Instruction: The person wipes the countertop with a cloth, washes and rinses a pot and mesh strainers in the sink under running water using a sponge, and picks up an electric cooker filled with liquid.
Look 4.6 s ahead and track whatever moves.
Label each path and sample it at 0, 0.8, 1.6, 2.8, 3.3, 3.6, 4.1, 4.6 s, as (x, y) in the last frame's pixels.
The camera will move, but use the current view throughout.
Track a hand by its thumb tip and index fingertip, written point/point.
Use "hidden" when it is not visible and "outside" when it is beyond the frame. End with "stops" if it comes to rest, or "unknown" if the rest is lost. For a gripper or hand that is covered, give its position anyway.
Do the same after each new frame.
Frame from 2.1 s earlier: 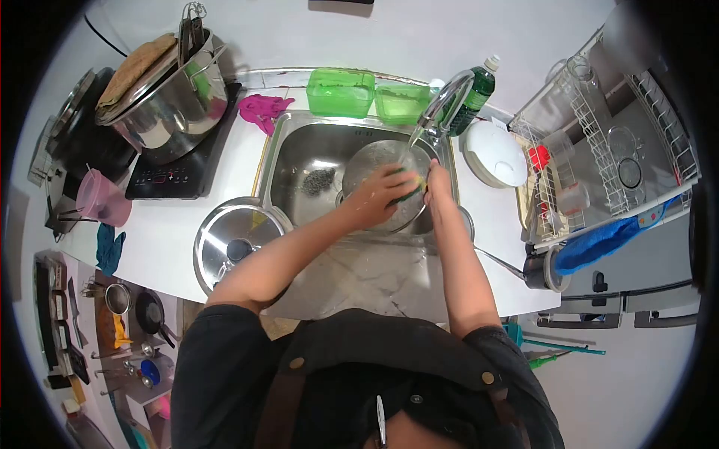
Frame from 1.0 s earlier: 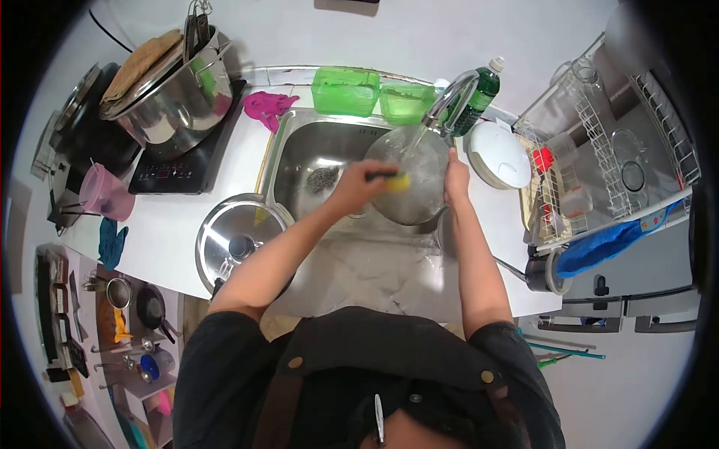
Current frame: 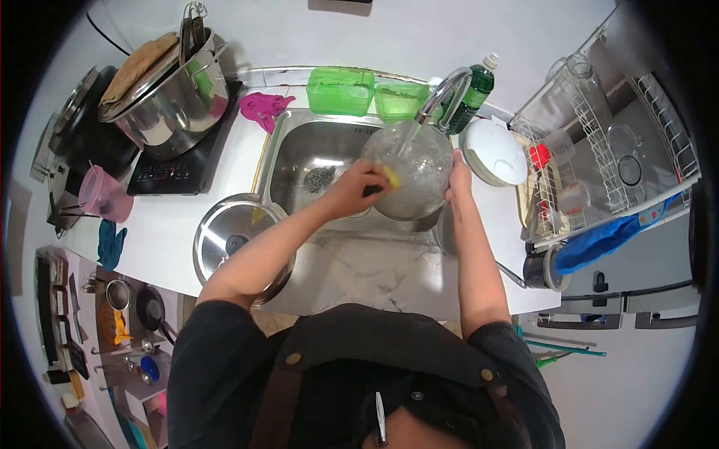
large metal mesh colander: (407, 171) (387, 175) (393, 162) (399, 174) (417, 172) (403, 170) stops
yellow and green sponge: (384, 180) (414, 155) (337, 145) hidden (386, 176) (380, 132) (399, 144) (424, 154)
left hand: (374, 191)/(386, 183) (403, 157)/(419, 149) (331, 134)/(344, 139) (399, 128)/(408, 122) (373, 177)/(390, 169) (369, 126)/(376, 110) (402, 139)/(411, 128) (441, 144)/(424, 136)
right hand: (457, 148)/(441, 155) (441, 138)/(410, 148) (464, 140)/(439, 140) (447, 149)/(432, 167) (470, 156)/(454, 158) (456, 150)/(438, 155) (442, 150)/(426, 157) (446, 147)/(431, 150)

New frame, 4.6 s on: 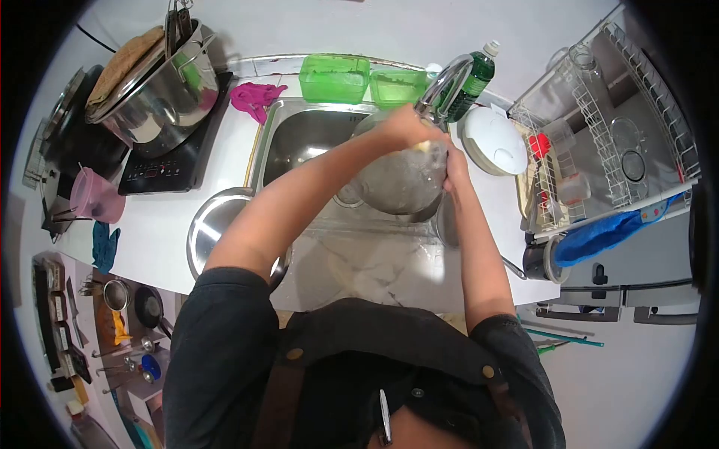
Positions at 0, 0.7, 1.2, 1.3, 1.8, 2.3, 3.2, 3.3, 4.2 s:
large metal mesh colander: (399, 164) (405, 155) (392, 167) (391, 159) (388, 166) (377, 156) (366, 141) (363, 135) (380, 166)
yellow and green sponge: (422, 143) (343, 146) (411, 130) (403, 124) (363, 98) (326, 76) stops
left hand: (440, 133)/(423, 125) (344, 141)/(336, 126) (406, 142)/(420, 135) (410, 163)/(420, 158) (404, 166)/(412, 160) (393, 110)/(384, 91) (320, 111)/(332, 112) (310, 118)/(325, 116) (425, 123)/(424, 127)
right hand: (445, 136)/(429, 139) (459, 144)/(441, 144) (431, 125)/(419, 134) (431, 120)/(418, 129) (416, 129)/(408, 139) (414, 119)/(405, 130) (404, 114)/(395, 125) (401, 110)/(394, 121) (428, 151)/(424, 123)

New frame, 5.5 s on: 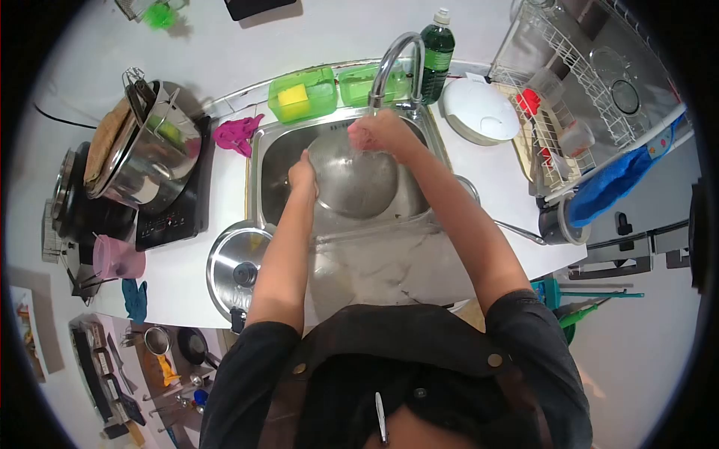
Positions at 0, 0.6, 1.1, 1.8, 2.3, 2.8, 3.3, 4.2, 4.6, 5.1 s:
large metal mesh colander: (353, 173) (358, 176) (340, 165) (349, 182) (355, 170) (367, 175) (311, 143) (230, 129) (227, 127) (228, 157)
left hand: (303, 151)/(305, 165) (352, 133)/(343, 144) (317, 118)/(315, 134) (332, 145)/(324, 157) (338, 142)/(344, 139) (378, 156)/(384, 155) (238, 124)/(258, 124) (164, 149)/(186, 140) (152, 151)/(185, 140) (167, 164)/(185, 161)
right hand: (356, 123)/(352, 131) (357, 122)/(355, 126) (353, 108)/(349, 121) (357, 106)/(354, 117) (365, 112)/(367, 121) (362, 121)/(364, 130) (404, 128)/(395, 108) (513, 210)/(509, 188) (523, 238)/(521, 217) (515, 236)/(514, 229)

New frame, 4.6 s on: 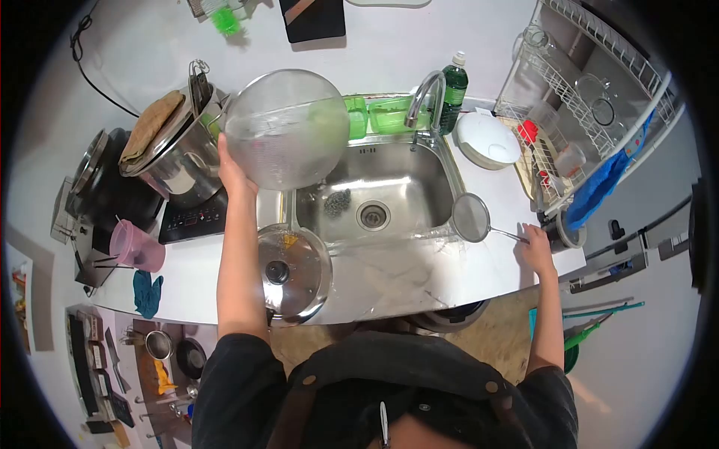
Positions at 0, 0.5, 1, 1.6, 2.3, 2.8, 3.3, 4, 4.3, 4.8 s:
large metal mesh colander: (286, 129) (279, 154) (270, 108) (272, 113) (211, 395) (57, 314) (74, 162) hidden hidden hidden
small long-handled mesh skimmer: (471, 218) (471, 219) (488, 190) (523, 121) (400, 185) (125, 228) (58, 148) hidden hidden hidden
left hand: (217, 135)/(244, 134) (226, 151)/(238, 155) (211, 140)/(224, 161) (214, 155)/(241, 131) (149, 412)/(147, 417) (44, 335)/(39, 335) (72, 176)/(69, 172) (77, 299)/(78, 295) (141, 346)/(147, 349) (205, 371)/(210, 372)
right hand: (528, 245)/(524, 226) (521, 243)/(520, 237) (490, 228)/(488, 225) (553, 215)/(547, 212) (439, 262)/(436, 244) (190, 267)/(189, 260) (80, 142)/(81, 135) (57, 201)/(55, 189) (140, 305)/(139, 301) (276, 436)/(280, 433)

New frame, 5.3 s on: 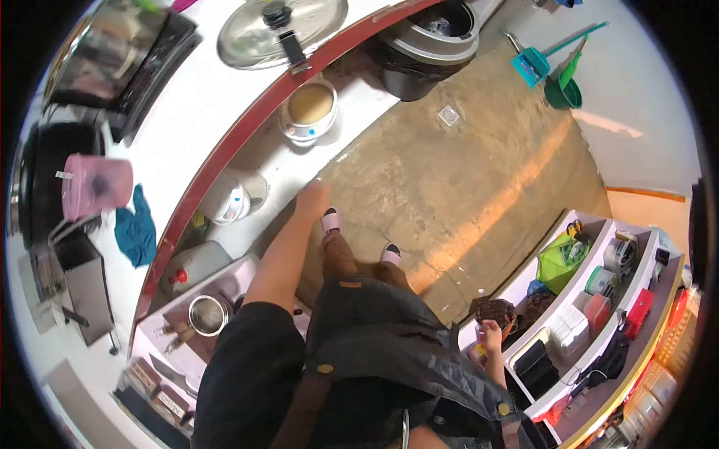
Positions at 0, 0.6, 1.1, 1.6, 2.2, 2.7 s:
white electric cooker pot: (309, 110) (314, 106) (313, 104) (335, 143) (442, 243) outside
left hand: (322, 196)/(322, 193) (308, 138)/(307, 133) (305, 110)/(299, 111) (329, 133)/(322, 137) (432, 221)/(415, 242) unknown
right hand: (484, 324)/(483, 321) (423, 336)/(420, 337) (404, 344)/(401, 345) (409, 344)/(404, 347) (454, 288)/(448, 285) (389, 250)/(375, 247)

